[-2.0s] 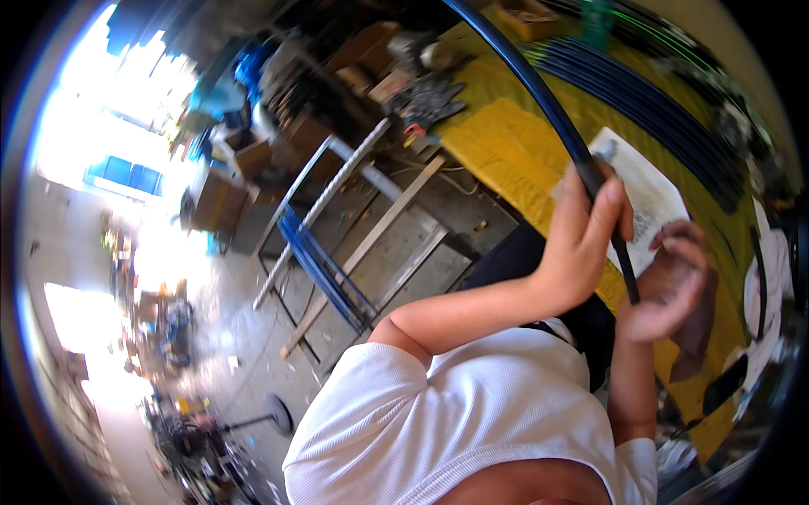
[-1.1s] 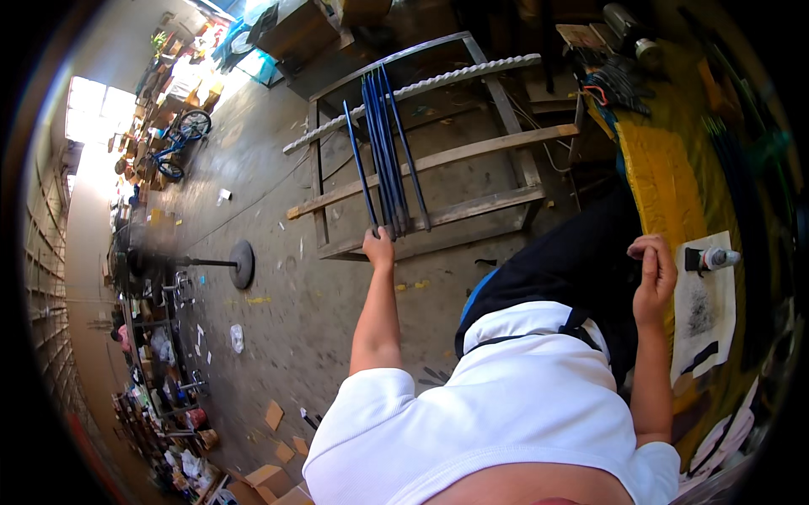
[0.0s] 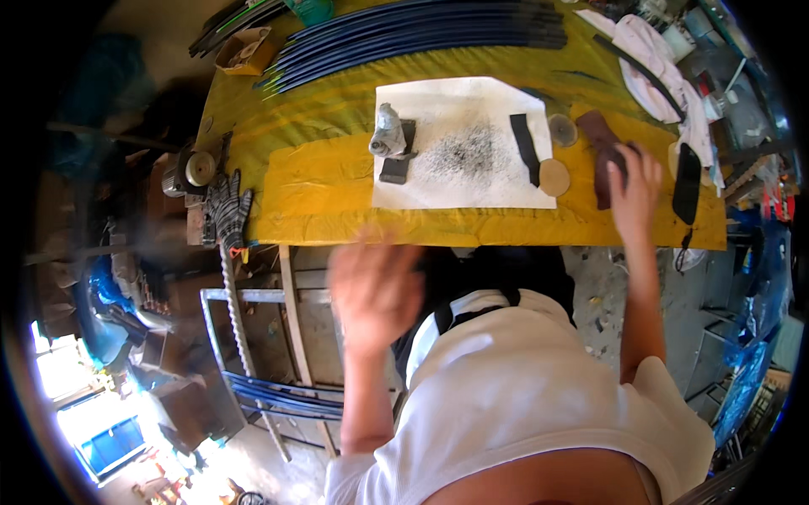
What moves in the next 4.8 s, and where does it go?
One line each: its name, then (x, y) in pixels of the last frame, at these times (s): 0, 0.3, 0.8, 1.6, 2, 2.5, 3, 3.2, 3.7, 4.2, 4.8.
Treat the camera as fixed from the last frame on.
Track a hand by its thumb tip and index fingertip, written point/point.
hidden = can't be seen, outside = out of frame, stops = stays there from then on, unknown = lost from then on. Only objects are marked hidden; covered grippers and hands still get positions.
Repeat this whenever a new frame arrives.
brown cloth: (604, 154) (611, 158) (533, 232) (587, 216) (526, 130) (647, 157) stops
dark blue rod section: hidden hidden hidden hidden hidden (433, 31) (411, 49) (407, 49) (307, 24) (174, 97) (258, 132)
blue rod section with gray end: hidden hidden hidden hidden hidden hidden hidden hidden hidden (475, 113) (452, 57)
left hand: (404, 276)/(406, 254) (544, 241)/(559, 232) (589, 256)/(594, 241) (572, 195)/(589, 186) (576, 188)/(600, 172) (334, 193)/(342, 179) (297, 203)/(301, 189) (304, 200)/(309, 185) (474, 115)/(418, 55) (136, 87)/(152, 75) (263, 128)/(243, 137)
right hand: (614, 161)/(619, 149) (629, 175)/(637, 168) (613, 223)/(605, 189) (669, 171)/(658, 172) (624, 169)/(627, 155) (588, 84)/(586, 67) (547, 62)/(548, 51) (557, 68)/(558, 60) (569, 124)/(546, 108) (702, 199)/(692, 212) (655, 207)/(649, 215)

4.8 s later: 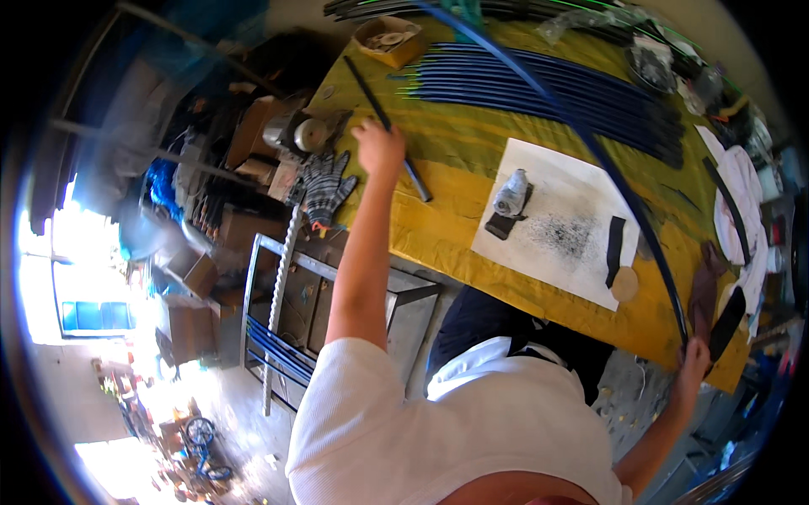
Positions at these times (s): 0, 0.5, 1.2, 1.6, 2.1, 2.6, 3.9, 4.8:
blue rod section with gray end: (582, 133) (440, 166) (320, 151) (404, 188) (473, 195) (444, 183) (466, 178) (467, 174)
thin blue rod section with green tip: hidden hidden (601, 178) (573, 152) (556, 121) stops
left hand: (391, 125)/(369, 124) (563, 228)/(559, 177) (249, 137)/(259, 133) (333, 158)/(344, 156) (450, 187)/(466, 184) (400, 159)/(412, 163) (402, 154)/(412, 156) (537, 293)/(538, 264)
right hand: (692, 339)/(685, 342) (605, 287)/(593, 291) (726, 315)/(725, 316) (698, 213)/(704, 204) (613, 282)/(613, 262) (555, 239)/(553, 228) (654, 286)/(656, 282) (638, 246)/(645, 247)

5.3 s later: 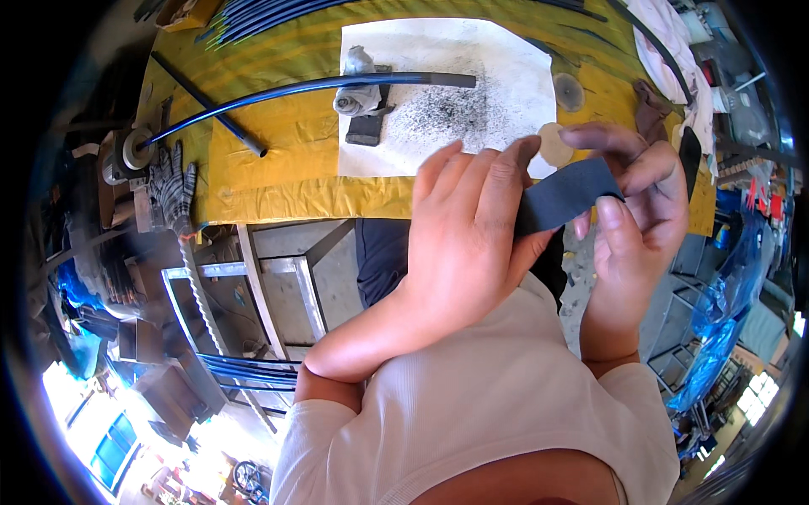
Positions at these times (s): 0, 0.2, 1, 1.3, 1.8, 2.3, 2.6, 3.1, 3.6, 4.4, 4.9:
sandpaper strip, black with tan back: (566, 196) (551, 191) (467, 93) (468, 92) (461, 83) (456, 81) (450, 81) (457, 85) (482, 88) (453, 81) (455, 82)
left hand: (535, 228)/(532, 144) (546, 231)/(529, 159) (475, 113)/(495, 149) (474, 111)/(499, 128) (474, 106)/(501, 126) (465, 98)/(496, 125) (461, 96)/(488, 132) (467, 99)/(489, 136) (491, 101)/(511, 137) (460, 95)/(479, 131) (460, 94)/(482, 131)
right hand: (605, 194)/(632, 183) (583, 196)/(615, 160) (473, 100)/(474, 68) (471, 99)/(473, 76) (464, 89)/(460, 66) (460, 87)/(455, 64) (457, 89)/(453, 65) (465, 94)/(460, 70) (489, 96)/(487, 71) (456, 90)/(452, 65) (459, 89)/(454, 64)

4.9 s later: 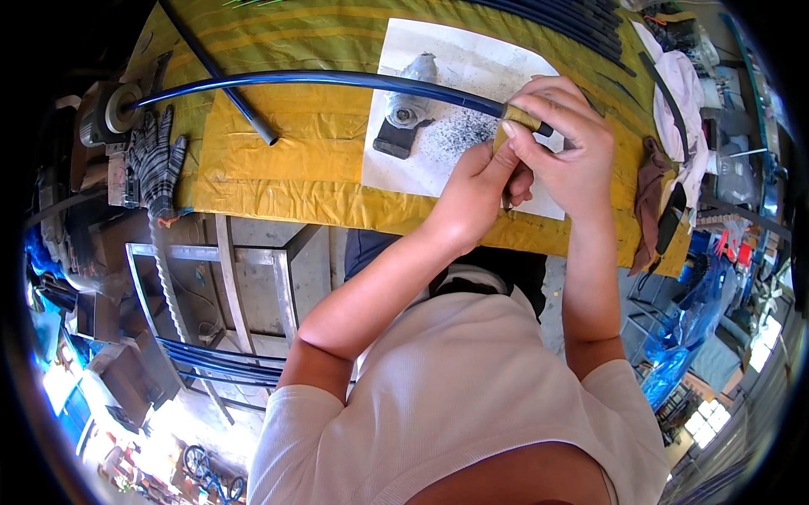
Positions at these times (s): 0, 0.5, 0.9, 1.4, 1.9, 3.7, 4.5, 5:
sandpaper strip, black with tan back: (516, 121) (546, 130) (531, 125) (516, 119) (536, 127) (556, 134) (516, 119) (552, 134)
left hand: (515, 132)/(523, 173) (549, 145)/(549, 188) (529, 137)/(536, 177) (516, 133)/(523, 172) (537, 139)/(542, 180) (554, 145)/(558, 186) (514, 133)/(529, 170) (552, 147)/(555, 186)
right hand: (514, 127)/(519, 103) (542, 137)/(551, 115) (526, 131)/(534, 108) (512, 125)/(517, 101) (534, 133)/(540, 110) (550, 139)/(557, 117) (512, 124)/(518, 101) (547, 139)/(556, 116)

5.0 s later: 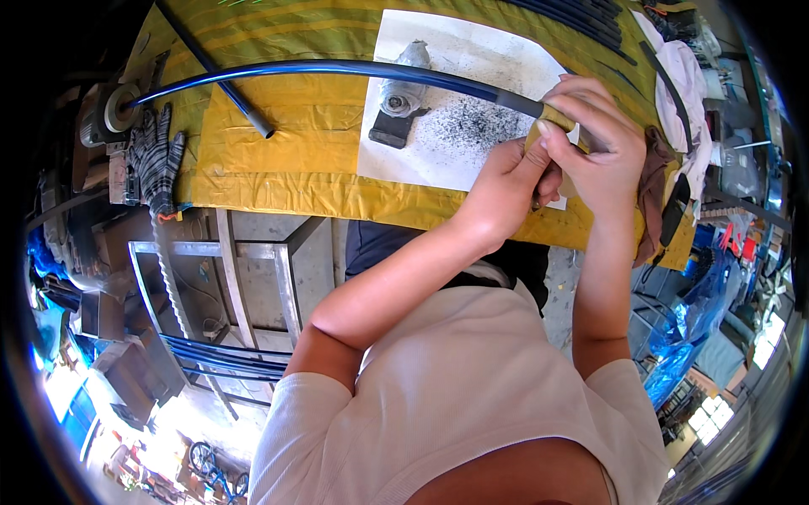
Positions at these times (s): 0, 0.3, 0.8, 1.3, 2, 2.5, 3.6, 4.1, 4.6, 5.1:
brown cloth: (655, 189) (655, 189) (655, 189) (655, 189) (655, 189) (655, 189) (655, 189) (655, 189) (655, 189) (652, 162)
sandpaper strip, black with tan back: (550, 120) (539, 115) (510, 100) (553, 120) (505, 97) (540, 108) (538, 106) (570, 121) (577, 142) (578, 175)
left hand: (549, 134)/(554, 173) (541, 131)/(548, 170) (516, 118)/(535, 152) (552, 134)/(557, 176) (513, 119)/(529, 150) (535, 125)/(547, 161) (529, 123)/(536, 159) (562, 131)/(572, 157) (557, 171)/(563, 173) (533, 189)/(531, 193)
right hand: (545, 125)/(553, 102) (537, 121)/(546, 97) (509, 108)/(517, 85) (546, 126)/(556, 102) (507, 103)/(514, 82) (531, 112)/(538, 89) (524, 113)/(531, 89) (563, 119)/(566, 92) (540, 107)/(550, 83) (644, 171)/(665, 156)

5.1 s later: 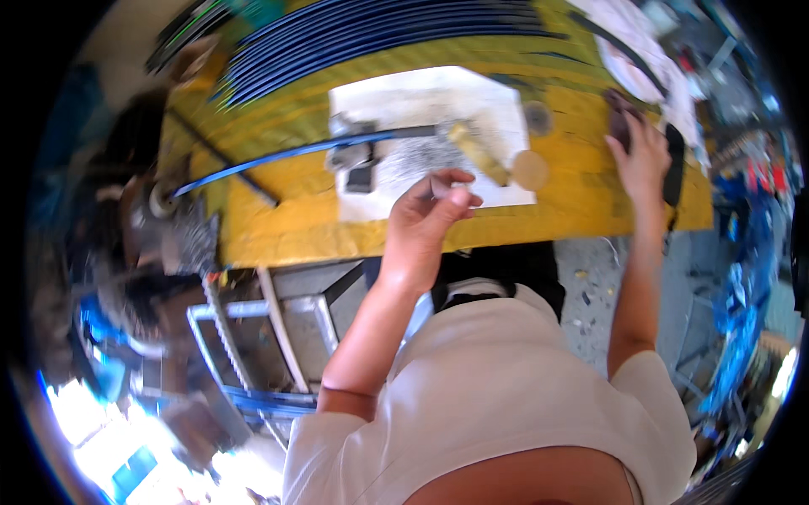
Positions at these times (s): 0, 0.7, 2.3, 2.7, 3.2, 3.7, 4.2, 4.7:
brown cloth: (621, 124) (683, 162) (415, 209) (415, 209) (517, 173) (484, 206) (700, 285) (703, 166)
blue rod section with gray end: (303, 150) (300, 147) (316, 129) (300, 130) (272, 164) (320, 103) (336, 116) (363, 114)
left hand: (456, 189)/(466, 193) (238, 150)/(246, 152) (140, 135)/(158, 145) (146, 152)/(163, 155) (138, 187)/(151, 192) (188, 102)/(214, 102) (199, 103)/(216, 107) (222, 72)/(245, 57)
right hand: (618, 137)/(631, 112) (745, 148)/(730, 134) (559, 182)/(563, 154) (469, 258)/(456, 201) (610, 102)/(592, 81) (525, 178)/(529, 168) (713, 264)/(709, 245) (754, 197)/(753, 185)

